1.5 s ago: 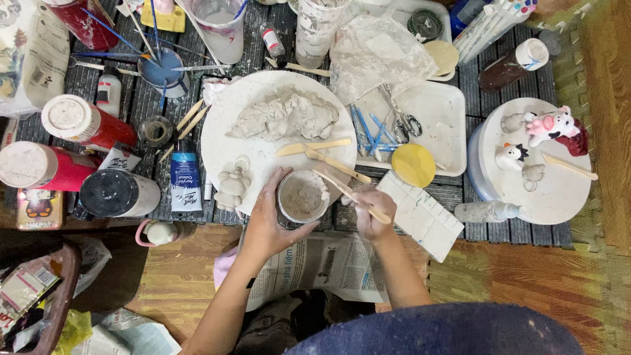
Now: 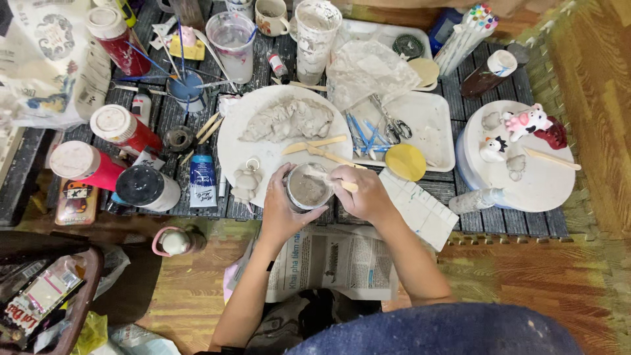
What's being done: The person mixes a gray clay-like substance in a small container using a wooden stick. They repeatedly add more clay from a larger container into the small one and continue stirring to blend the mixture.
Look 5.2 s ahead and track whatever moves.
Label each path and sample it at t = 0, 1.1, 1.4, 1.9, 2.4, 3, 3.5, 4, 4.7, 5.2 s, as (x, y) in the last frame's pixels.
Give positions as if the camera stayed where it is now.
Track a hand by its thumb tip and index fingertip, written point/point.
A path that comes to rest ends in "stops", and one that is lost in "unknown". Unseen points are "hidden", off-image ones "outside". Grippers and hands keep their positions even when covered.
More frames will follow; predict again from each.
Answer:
left hand: (324, 209)/(287, 165) (322, 208)/(288, 167) (322, 209)/(288, 167) (322, 210)/(288, 167) (322, 208)/(287, 166) (322, 209)/(288, 166) (322, 209)/(288, 165) (322, 207)/(286, 165) (321, 209)/(275, 161) (310, 216)/(259, 167)
right hand: (335, 183)/(337, 178) (329, 187)/(330, 182) (333, 184)/(332, 181) (335, 178)/(332, 176) (335, 176)/(329, 173) (333, 170)/(329, 174) stops

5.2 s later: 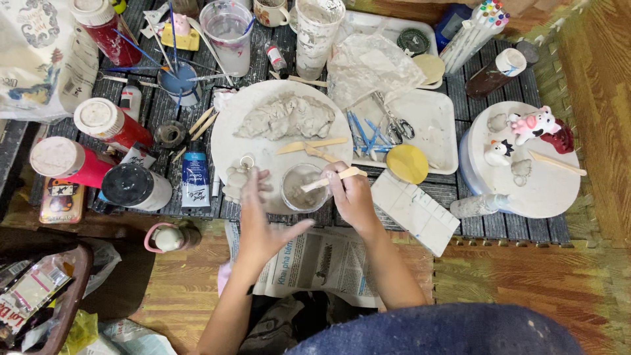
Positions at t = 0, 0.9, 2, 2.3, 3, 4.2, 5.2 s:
clay-coated wooden stirring stick: (330, 179) (332, 183) (329, 182) (325, 180) (328, 182) (325, 188) (320, 195)
left hand: (308, 221)/(254, 170) (290, 197)/(292, 173) (306, 208)/(279, 160) (301, 213)/(278, 160) (307, 215)/(258, 165) (294, 191)/(281, 169) (277, 198)/(255, 160)
right hand: (331, 171)/(326, 175) (333, 177)/(328, 175) (330, 178)/(329, 174) (325, 175)/(321, 173) (329, 173)/(325, 175) (324, 181)/(319, 183) (339, 192)/(331, 177)

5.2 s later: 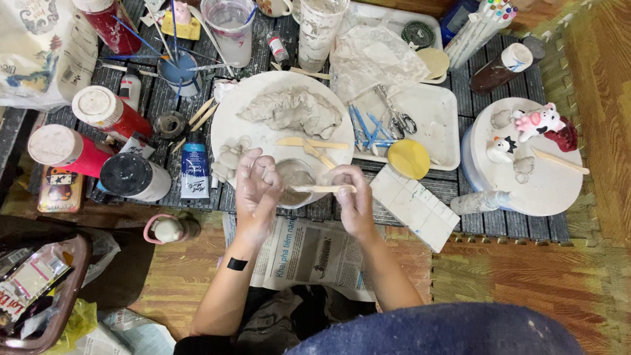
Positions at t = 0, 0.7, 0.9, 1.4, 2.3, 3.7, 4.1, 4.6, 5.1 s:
clay-coated wooden stirring stick: (323, 188) (325, 188) (325, 188) (326, 190) (329, 184) (337, 175) (321, 180) (320, 176) (327, 173)
left hand: (280, 191)/(260, 152) (280, 175)/(269, 149) (277, 178)/(270, 149) (310, 214)/(266, 156) (293, 201)/(265, 158) (295, 185)/(284, 184) (293, 187)/(291, 178) (286, 180)/(282, 180) (307, 211)/(268, 151)
right hand: (342, 186)/(335, 172) (370, 200)/(343, 172) (366, 201)/(340, 175) (336, 183)/(329, 187) (338, 166)/(327, 175) (343, 161)/(333, 171) (334, 166)/(323, 175) (331, 169)/(323, 174) (340, 166)/(331, 169)

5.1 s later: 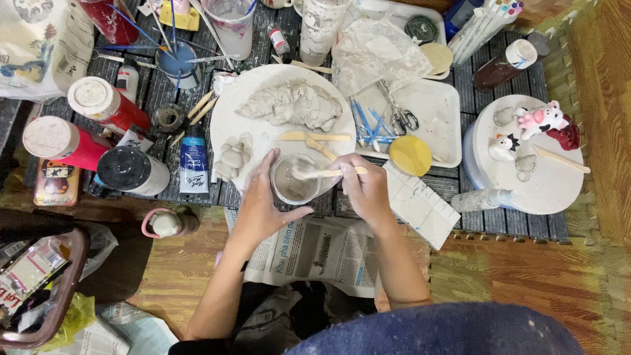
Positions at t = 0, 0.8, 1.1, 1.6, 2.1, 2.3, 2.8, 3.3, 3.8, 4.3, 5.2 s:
clay-coated wooden stirring stick: (330, 173) (357, 174) (358, 175) (352, 170) (352, 167) (360, 167) (357, 175) (357, 205) (350, 151) (355, 156) (349, 190)
left hand: (310, 211)/(271, 150) (311, 206)/(279, 158) stops
right hand: (344, 166)/(334, 169) (378, 164)/(370, 168) (382, 166)/(373, 167) (370, 163)/(356, 167) (368, 155)/(358, 165) (377, 155)/(366, 162) (372, 176)/(361, 176) (377, 206)/(367, 207) (371, 143)/(363, 147) (378, 147)/(372, 153) (356, 195)/(360, 194)

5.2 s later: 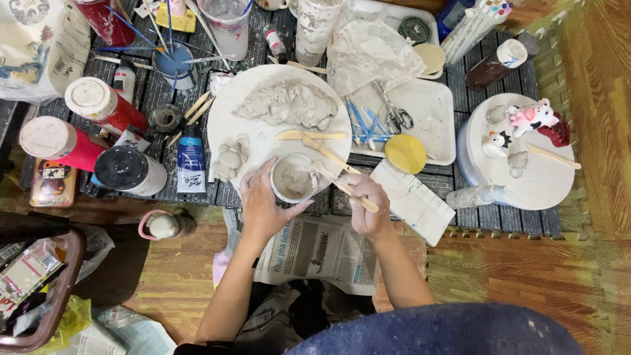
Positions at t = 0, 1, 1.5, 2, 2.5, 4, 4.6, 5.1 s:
clay-coated wooden stirring stick: (346, 187) (339, 179) (337, 179) (331, 196) (333, 182) stops
small round container of gray clay: (295, 178) (295, 177) (305, 185) (305, 183) (304, 181) stops
left hand: (310, 202)/(274, 157) (310, 204)/(275, 158) (313, 210)/(285, 162) (316, 208)/(287, 162) (316, 205)/(284, 162) (282, 192)/(264, 160) (306, 181)/(301, 178) (327, 200)/(278, 150)
right hand: (353, 192)/(356, 191) (345, 176)/(345, 173) (346, 178)/(351, 177) (345, 185)/(340, 190) (346, 181)/(340, 182) (330, 167)/(327, 174) (334, 167)/(335, 177) (329, 166)/(332, 177)

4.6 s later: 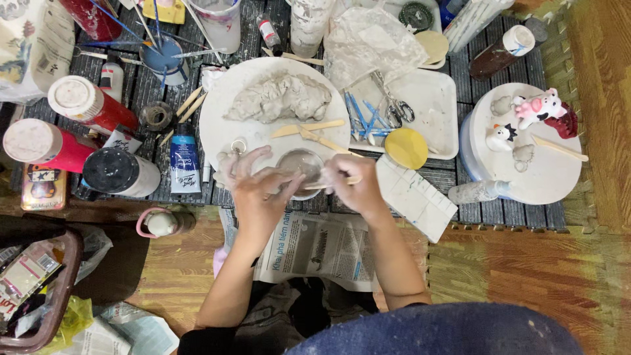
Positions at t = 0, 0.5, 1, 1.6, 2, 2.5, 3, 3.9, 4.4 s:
clay-coated wooden stirring stick: (327, 183) (327, 181) (321, 183) (321, 183) (326, 186) (329, 184) (315, 191) (321, 175) (322, 176)
left hand: (299, 180)/(293, 177) (321, 198)/(269, 148) (316, 195)/(267, 152) (316, 194)/(278, 156) (312, 196)/(273, 155) (312, 197)/(272, 161) (314, 197)/(272, 159) (313, 196)/(269, 155) (313, 196)/(270, 154)
right hand: (328, 164)/(329, 175) (322, 164)/(326, 175) (315, 174)/(318, 179) (319, 171)/(324, 179) (327, 165)/(327, 180) (335, 171)/(331, 184) (314, 177)/(317, 182) (315, 167)/(316, 170) (316, 164)/(318, 169)

